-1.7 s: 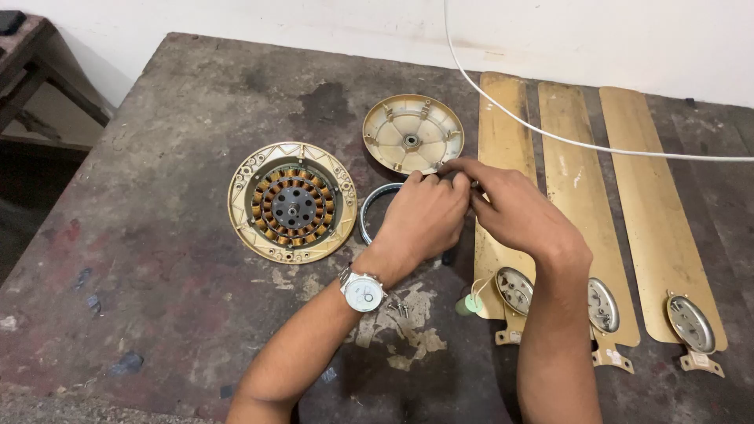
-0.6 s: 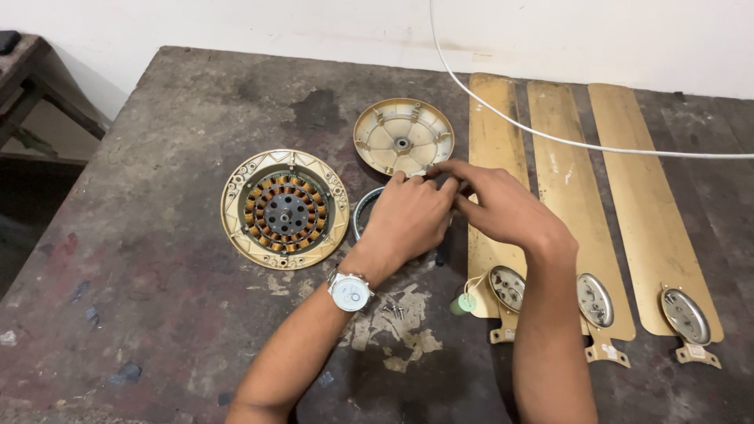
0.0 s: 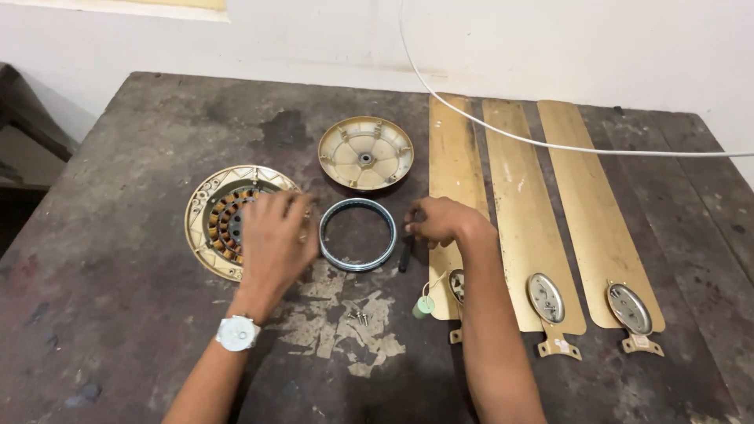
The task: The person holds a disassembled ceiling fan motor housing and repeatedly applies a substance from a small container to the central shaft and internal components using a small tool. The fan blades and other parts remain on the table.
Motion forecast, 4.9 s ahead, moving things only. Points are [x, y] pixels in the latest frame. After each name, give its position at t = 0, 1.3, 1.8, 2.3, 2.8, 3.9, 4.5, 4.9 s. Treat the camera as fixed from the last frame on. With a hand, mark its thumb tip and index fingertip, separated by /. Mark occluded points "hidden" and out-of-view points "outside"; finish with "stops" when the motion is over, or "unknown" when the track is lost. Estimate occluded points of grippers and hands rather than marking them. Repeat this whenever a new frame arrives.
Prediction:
black-handled screwdriver: [409, 239] [318, 220] [296, 236] [288, 235] [282, 261] [287, 250] stops
left hand: [313, 217]/[312, 197] [179, 217]/[190, 210] [185, 220]/[190, 208] stops
right hand: [412, 231]/[412, 220] [322, 230]/[317, 213] [298, 241]/[293, 224] [301, 243]/[289, 224] [281, 270]/[280, 250] [281, 260]/[281, 244] stops

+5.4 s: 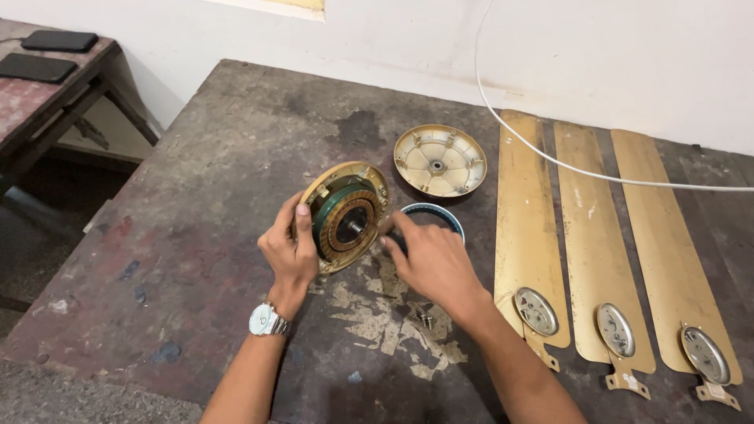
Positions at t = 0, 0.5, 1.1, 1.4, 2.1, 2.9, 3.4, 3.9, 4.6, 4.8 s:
black-handled screwdriver: [395, 236] [393, 232] [399, 225] [400, 233] [391, 241] [450, 213] [479, 201] [469, 216] [467, 226] [468, 232]
right hand: [385, 238]/[391, 224] [384, 242]/[389, 233] [388, 231]/[390, 223] [386, 240]/[388, 233] [376, 252]/[377, 242] [437, 216]/[436, 209] [470, 205]/[470, 197] [463, 224]/[461, 214] [462, 234]/[452, 218] [462, 241]/[457, 224]

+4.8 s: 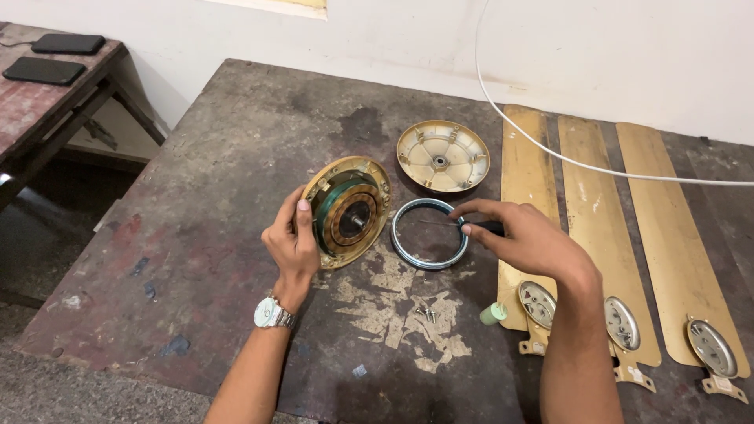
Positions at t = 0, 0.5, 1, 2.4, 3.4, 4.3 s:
black-handled screwdriver: [468, 225] [463, 245] [463, 246] [456, 246] [460, 250] [433, 246]
left hand: [302, 201]/[302, 187] [302, 202]/[302, 186] [301, 202]/[302, 186] [349, 212]/[338, 195] [289, 188]/[292, 179] [274, 186]/[291, 177]
right hand: [462, 233]/[456, 217] [460, 253]/[448, 231] [460, 252]/[450, 229] [455, 255]/[446, 232] [458, 259]/[443, 232] [438, 258]/[424, 233]

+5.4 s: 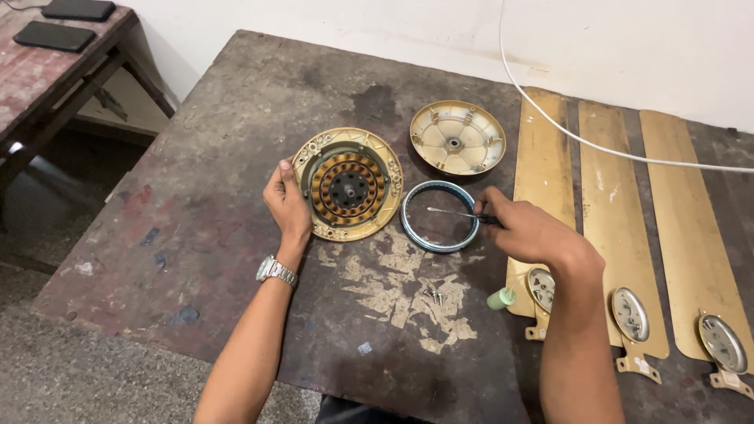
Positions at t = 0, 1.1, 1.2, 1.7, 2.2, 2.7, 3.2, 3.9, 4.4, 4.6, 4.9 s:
gold fan motor housing with copper coils: [346, 185] [346, 187] [347, 187] [348, 189] [358, 183] stops
black-handled screwdriver: [474, 217] [391, 199] [388, 197] [390, 197] stops
left hand: [284, 162]/[300, 156] [324, 168]/[303, 155] [330, 170]/[307, 155] [337, 175]/[314, 161] [361, 188]/[337, 167] [363, 189]/[338, 171] stops
right hand: [485, 229]/[483, 210] [393, 207]/[392, 192] [390, 205]/[389, 189] [399, 217]/[397, 190] [402, 215]/[400, 191] [390, 201]/[404, 196] [395, 209]/[397, 195] [393, 209]/[403, 191] [391, 202]/[408, 191] stops

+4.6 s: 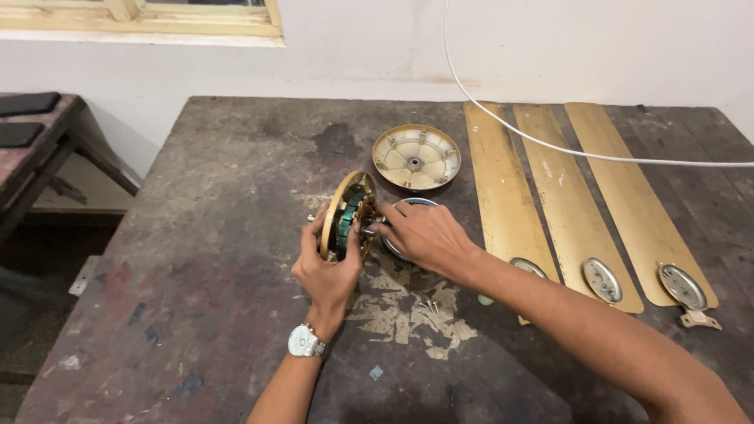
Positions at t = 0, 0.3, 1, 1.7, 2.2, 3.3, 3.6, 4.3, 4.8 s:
right hand: [380, 230]/[390, 214] [381, 227]/[395, 215] [407, 230]/[388, 206] [378, 225]/[388, 215] [379, 227]/[388, 214] stops

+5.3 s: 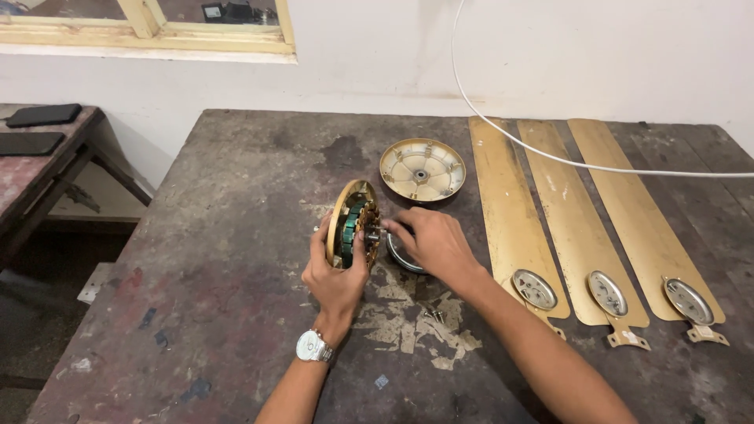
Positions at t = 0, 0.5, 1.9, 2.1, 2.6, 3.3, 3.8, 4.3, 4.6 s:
right hand: [387, 226]/[401, 220] [386, 222]/[398, 225] [385, 235]/[396, 215] [391, 236]/[402, 222] [388, 238]/[396, 218] [383, 236]/[390, 227] [379, 243]/[383, 230] [377, 239]/[382, 234] [377, 242]/[383, 237]

